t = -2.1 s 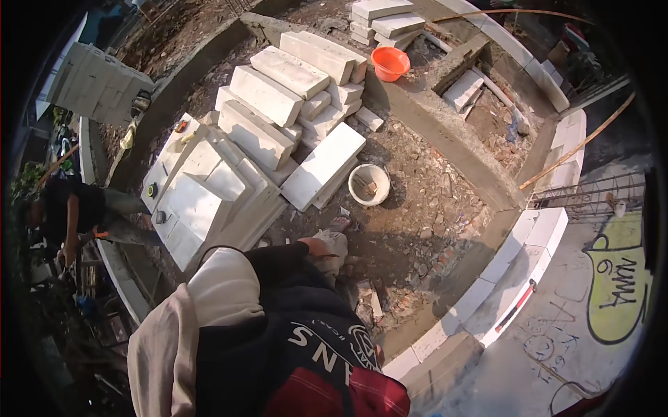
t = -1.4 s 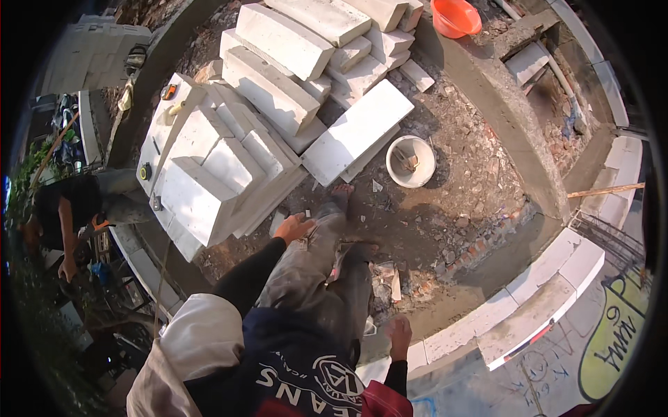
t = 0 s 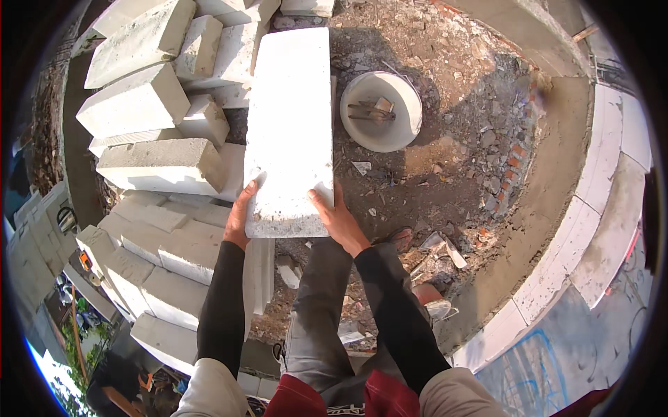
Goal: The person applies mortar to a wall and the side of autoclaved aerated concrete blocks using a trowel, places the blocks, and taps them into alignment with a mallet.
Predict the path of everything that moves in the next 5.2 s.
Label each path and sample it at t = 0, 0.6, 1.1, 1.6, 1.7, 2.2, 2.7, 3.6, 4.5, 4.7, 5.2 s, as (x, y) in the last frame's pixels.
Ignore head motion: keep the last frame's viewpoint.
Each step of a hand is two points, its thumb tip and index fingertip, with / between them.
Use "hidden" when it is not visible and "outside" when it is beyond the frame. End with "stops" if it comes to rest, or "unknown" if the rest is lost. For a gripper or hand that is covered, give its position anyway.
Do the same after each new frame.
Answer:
white aerated concrete block: (291, 130) (268, 233) (280, 208) (366, 171) (337, 190) (331, 236) (395, 326) (539, 387) (534, 399) (537, 412) (527, 411)
left hand: (252, 182)/(267, 176) (217, 247)/(251, 241) (220, 208)/(265, 199) (339, 198)/(352, 184) (282, 195)/(302, 198) (306, 245)/(302, 220) (386, 372)/(354, 333) unknown
right hand: (313, 195)/(334, 182) (322, 275)/(315, 236) (294, 253)/(300, 167) (472, 140)/(437, 163) (416, 160)/(395, 178) (404, 270)/(386, 264) (436, 270)/(402, 266) outside outside/(526, 416) outside outside

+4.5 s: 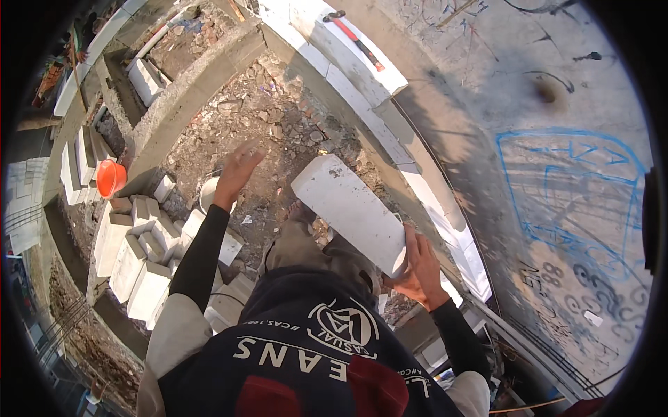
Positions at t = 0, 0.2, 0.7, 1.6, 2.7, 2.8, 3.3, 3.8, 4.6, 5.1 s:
white aerated concrete block: (350, 214) (390, 212) (482, 211) (429, 149) (421, 143) (421, 144) (421, 145) (418, 148) (421, 158) (421, 158)
red-handled hammer: (353, 39) (353, 39) (353, 39) (353, 39) (353, 39) (353, 39) (353, 39) (353, 39) (338, 37) (407, 75)
left hand: (262, 154)/(257, 141) (349, 176)/(354, 155) (249, 190)/(241, 199) (256, 255)/(249, 259) (258, 265)/(253, 271) (259, 263)/(252, 269) (260, 252)/(253, 258) (264, 238)/(255, 245) (235, 148)/(231, 141) (320, 88)/(334, 71)
right hand: (387, 279)/(408, 223) (418, 276)/(440, 223) (497, 248)/(520, 208) (439, 168)/(450, 135) (430, 163)/(439, 129) (431, 163)/(440, 128) (429, 165)/(440, 131) (427, 164)/(440, 130) (341, 54)/(345, 52) (395, 105)/(395, 109)

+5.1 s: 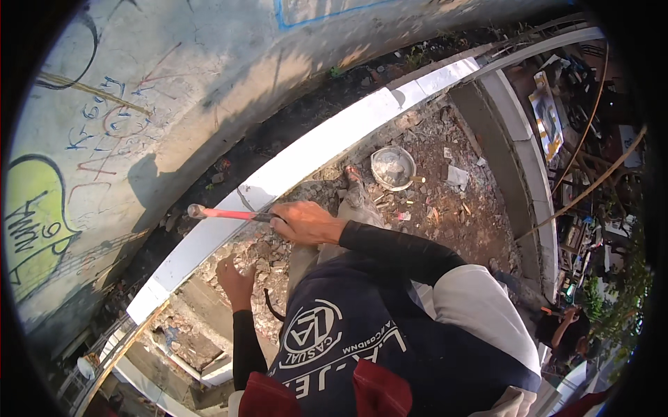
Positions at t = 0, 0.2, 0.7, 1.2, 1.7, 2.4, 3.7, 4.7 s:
red-handled hammer: (238, 215) (368, 172) (318, 221) (319, 218) (310, 165) (325, 188) (444, 134) (415, 147)
left hand: (253, 267)/(234, 255) (258, 217)/(231, 181) (257, 209)/(245, 170) (258, 208)/(240, 170) (251, 196)/(242, 182) (249, 196)/(243, 182) (293, 185)/(276, 138) (306, 170)/(289, 133)
right hand: (276, 224)/(277, 213) (380, 208)/(388, 206) (302, 213)/(296, 221) (304, 225)/(302, 235) (335, 219)/(339, 200) (332, 222)/(336, 210) (398, 153)/(391, 161) (381, 182)/(375, 189)

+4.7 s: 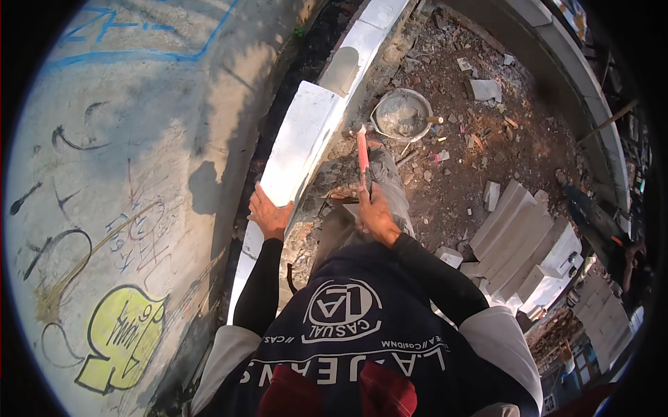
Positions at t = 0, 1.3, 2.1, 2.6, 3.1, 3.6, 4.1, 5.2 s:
red-handled hammer: (363, 160) (301, 225) (390, 74) (365, 88) (370, 95) (351, 198) (287, 241) (384, 68)
left hand: (292, 203)/(257, 183) (268, 245)/(253, 216) (311, 168)/(276, 136) (310, 174)/(277, 142) (315, 171)/(280, 139) (267, 229)/(256, 218) (262, 235)/(251, 225) (287, 219)/(259, 187)
right hand: (361, 190)/(363, 193) (335, 236)/(344, 227) (400, 92)/(413, 103) (376, 96)/(395, 110) (388, 110)/(399, 119) (381, 238)/(387, 219) (325, 251)/(313, 236) (388, 89)/(396, 100)

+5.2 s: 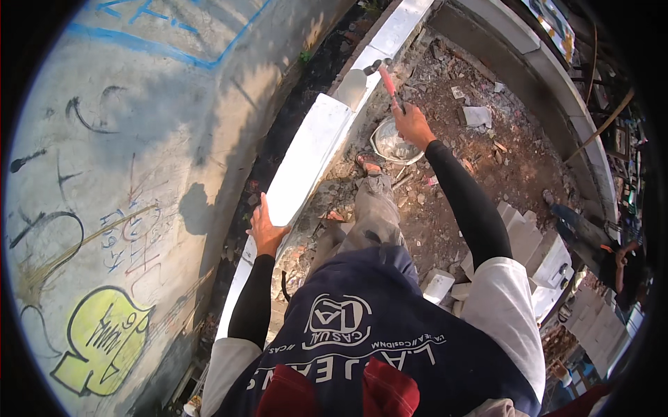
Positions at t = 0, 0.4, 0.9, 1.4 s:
red-handled hammer: (389, 87) (400, 108) (321, 227) (287, 220)
left hand: (287, 229)/(262, 194) (290, 227)/(261, 197) (294, 262)/(266, 249) (286, 266)/(265, 250)
right hand: (393, 106)/(398, 117) (413, 150)/(416, 139) (342, 241)/(350, 230) (306, 214)/(303, 201)

